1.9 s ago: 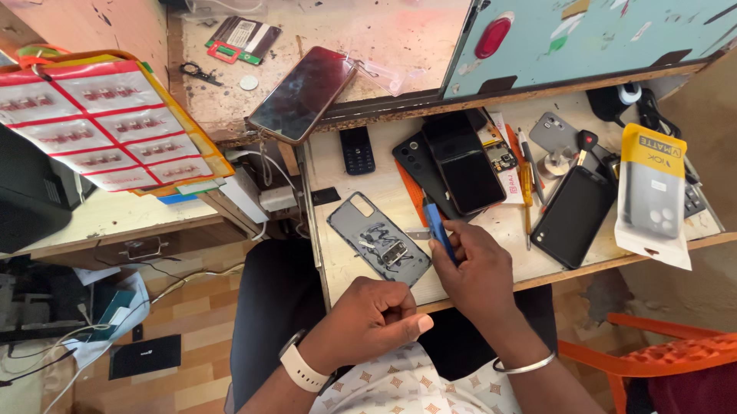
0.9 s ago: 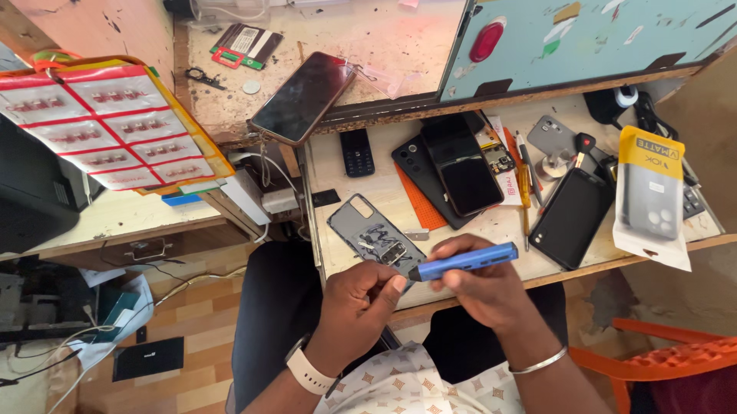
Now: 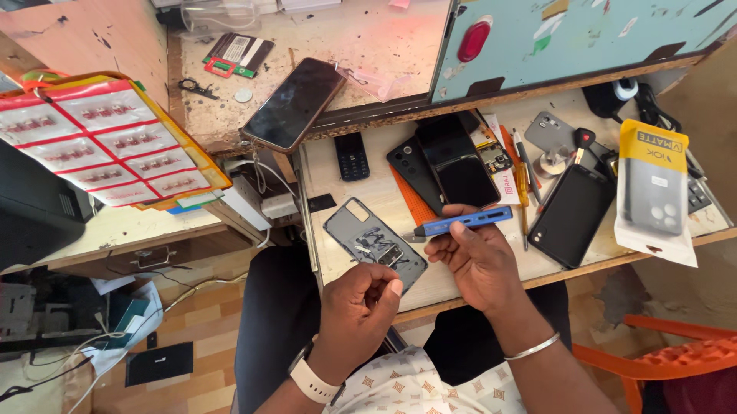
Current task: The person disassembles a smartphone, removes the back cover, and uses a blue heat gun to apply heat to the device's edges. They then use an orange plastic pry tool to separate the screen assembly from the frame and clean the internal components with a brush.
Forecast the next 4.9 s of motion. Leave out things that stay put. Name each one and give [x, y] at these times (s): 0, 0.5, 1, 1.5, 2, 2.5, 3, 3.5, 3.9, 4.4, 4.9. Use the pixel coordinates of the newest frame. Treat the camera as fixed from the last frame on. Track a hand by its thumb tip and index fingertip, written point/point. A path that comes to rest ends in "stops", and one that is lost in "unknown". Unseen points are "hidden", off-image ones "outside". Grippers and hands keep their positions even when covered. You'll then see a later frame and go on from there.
blue pen-shaped electric tool: [463, 222] [421, 205] stops
light blue smartphone without back cover: hidden hidden hidden hidden [497, 13] [496, 143] [422, 242] [373, 241] [376, 237] [374, 243] [372, 250]
left hand: [397, 285]/[396, 283] [407, 289]/[403, 285] [409, 293]/[404, 295] [413, 299]/[407, 299] [414, 296]/[406, 297] [399, 286]/[403, 286] [395, 298]/[393, 235] [366, 273]/[364, 227] [348, 286]/[363, 224] [345, 288]/[353, 219] [350, 285]/[351, 219]
right hand: [460, 227]/[446, 213] [423, 219]/[433, 199] [480, 168]/[456, 142] [688, 13]/[473, 26] [669, 20]/[460, 30] [526, 185]/[509, 135] [429, 197]/[419, 201] [389, 305]/[379, 242] [387, 298]/[391, 233] [385, 295]/[393, 232] [380, 324]/[406, 236]

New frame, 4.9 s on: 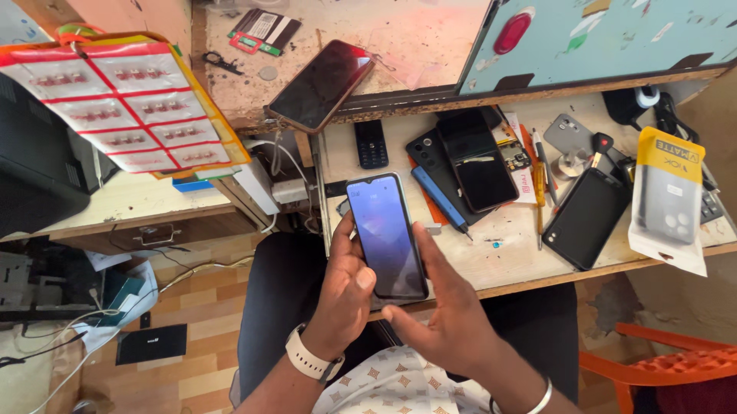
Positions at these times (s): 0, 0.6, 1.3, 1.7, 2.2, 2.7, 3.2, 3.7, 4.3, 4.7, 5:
light blue smartphone without back cover: [387, 237] [385, 239] [347, 243] [343, 250] [345, 243] [345, 248] [366, 260] [366, 261] [374, 280] stops
left hand: [368, 268]/[366, 205] [374, 269]/[367, 205] [319, 233]/[374, 217] [301, 229]/[377, 224] [289, 239]/[365, 219] [300, 250]/[362, 218] [390, 279]/[377, 221] [392, 279]/[388, 236] [402, 295]/[405, 272] stops
right hand: [392, 311]/[423, 223] [377, 334]/[423, 233] [400, 316]/[426, 242] [398, 299]/[403, 263] [391, 321]/[409, 261] [377, 334]/[398, 281] [424, 279]/[434, 276] [430, 274]/[437, 275] [443, 263]/[457, 258] [439, 271]/[461, 257] [437, 272]/[461, 256]

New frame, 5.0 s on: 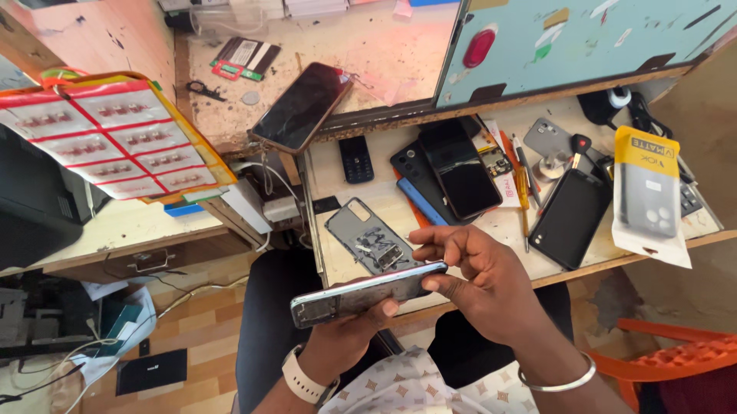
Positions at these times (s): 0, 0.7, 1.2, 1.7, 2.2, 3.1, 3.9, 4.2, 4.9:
light blue smartphone without back cover: [367, 296] [346, 269] [351, 268] [408, 340] [408, 359] [417, 355] [383, 289] [384, 288] [376, 294]
yellow screwdriver: [524, 197] [524, 197] [524, 197] [524, 197] [524, 197] [524, 197] [524, 197] [524, 197] [519, 214]
left hand: [393, 305]/[396, 280] [371, 280]/[374, 253] [374, 281]/[380, 260] [304, 311]/[424, 318] [372, 355]/[430, 359] [385, 371]/[425, 342] [370, 334]/[379, 261] [366, 330]/[382, 263] [338, 332]/[387, 271]
right hand: [426, 281]/[447, 264] [400, 278]/[422, 267] [405, 278]/[426, 270] [464, 310]/[479, 288] [436, 366]/[449, 329] [420, 359]/[460, 340] [520, 221]/[536, 199] [523, 217]/[536, 191] [507, 236]/[526, 219]

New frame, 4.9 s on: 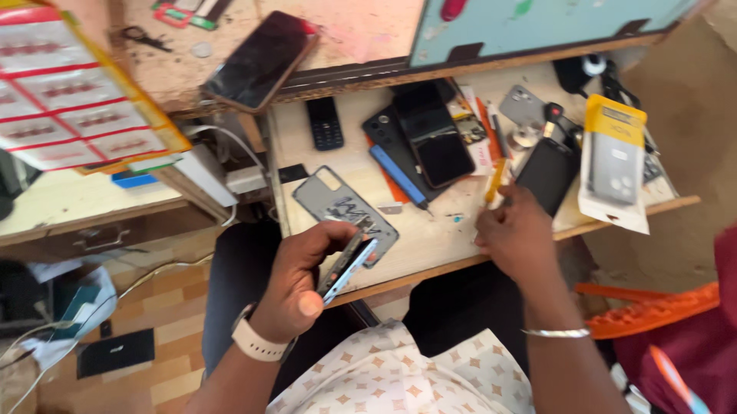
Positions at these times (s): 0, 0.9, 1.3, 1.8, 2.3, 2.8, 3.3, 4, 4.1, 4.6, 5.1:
light blue smartphone without back cover: [348, 267] [354, 264] [351, 260] [338, 255] [332, 256] [332, 258] [332, 261] [341, 262] [349, 261] [347, 269] [353, 274]
orange and blue toothbrush: [679, 382] [541, 162] [547, 164] [542, 171] [547, 159] [570, 168] [567, 179] [606, 148] [607, 168] [513, 225] [389, 300]
left hand: [306, 305]/[360, 244] [317, 305]/[368, 237] [315, 299]/[366, 235] [312, 288]/[363, 223] [294, 270]/[360, 212] [292, 272]/[361, 222] [297, 270]/[364, 229] [305, 279]/[372, 223] [310, 281]/[375, 225] [317, 300]/[374, 232] [310, 300]/[382, 250]
right hand: [481, 210]/[500, 193] [525, 176]/[547, 161] [534, 212]/[510, 192] [521, 212]/[515, 205] [520, 200]/[513, 189] [513, 223]/[507, 213] [510, 227]/[510, 211] [577, 168]/[588, 162] [569, 161]/[586, 155] [361, 282]/[359, 236] [365, 280]/[383, 256]

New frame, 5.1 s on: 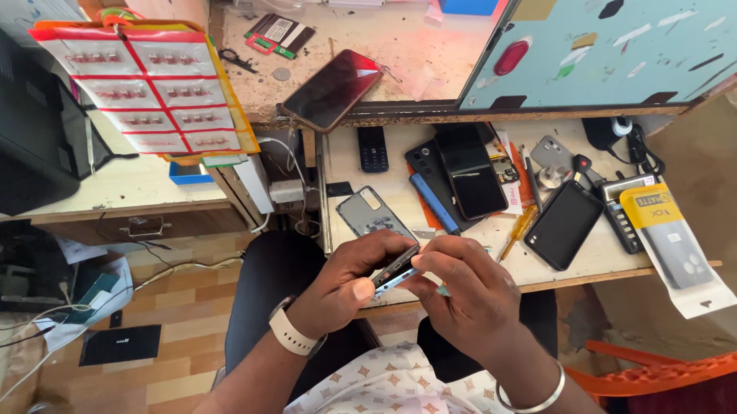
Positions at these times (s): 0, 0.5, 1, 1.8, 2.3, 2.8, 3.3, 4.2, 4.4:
light blue smartphone without back cover: [394, 274] [394, 278] [400, 278] [401, 283] [400, 285] [398, 287] [401, 277] [388, 280] [365, 270]
orange and blue toothbrush: [442, 290] [466, 284] [453, 243] [429, 248] [423, 257] [421, 261] [399, 289] [429, 281] [462, 184]
left hand: [364, 288]/[417, 257] [380, 318]/[410, 257] [387, 319]/[412, 258] [387, 326]/[416, 264] [384, 323]/[416, 265] [386, 325]/[417, 265] [391, 323]/[416, 260] [370, 313]/[407, 259] [327, 298]/[391, 249]
right hand: [401, 282]/[422, 260] [473, 272]/[449, 227] [453, 253]/[460, 233] [438, 260]/[442, 241] [436, 268]/[438, 257] [434, 267]/[448, 285] [419, 300]/[432, 296] [448, 283]/[453, 267] [450, 191]/[466, 179]

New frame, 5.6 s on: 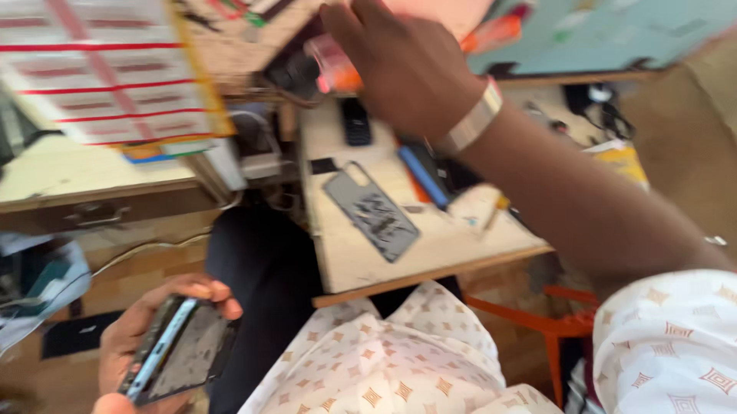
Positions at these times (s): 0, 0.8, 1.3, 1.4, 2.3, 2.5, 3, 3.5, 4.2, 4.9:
light blue smartphone without back cover: [179, 348] [322, 319] [360, 303] [373, 303] [397, 294] [399, 290] [398, 279] [395, 296] [395, 287] [382, 283]
orange and blue toothbrush: [478, 40] [569, 196] [613, 272] [612, 322] hidden hidden [449, 259] [413, 272] [434, 222] [399, 311]
clear spray bottle with black nozzle: [334, 60] [556, 233] [556, 233] [556, 233] [525, 239] [531, 239] [573, 258] stops
left hand: [93, 401]/[201, 289] [277, 338]/[341, 267] [333, 319]/[375, 262] [350, 332]/[390, 264] [376, 339]/[409, 272] [377, 335]/[408, 268] [390, 323]/[400, 259] [401, 335]/[399, 264] [397, 335]/[390, 264] [397, 336]/[384, 264]
right hand: [365, 74]/[337, 17] [560, 243]/[585, 218] [614, 219]/[591, 201] [592, 210]/[574, 202] [562, 210]/[555, 212] [569, 212]/[566, 209] [456, 281]/[464, 270] [426, 278]/[432, 270] [446, 248]/[454, 245] [431, 283]/[441, 284]

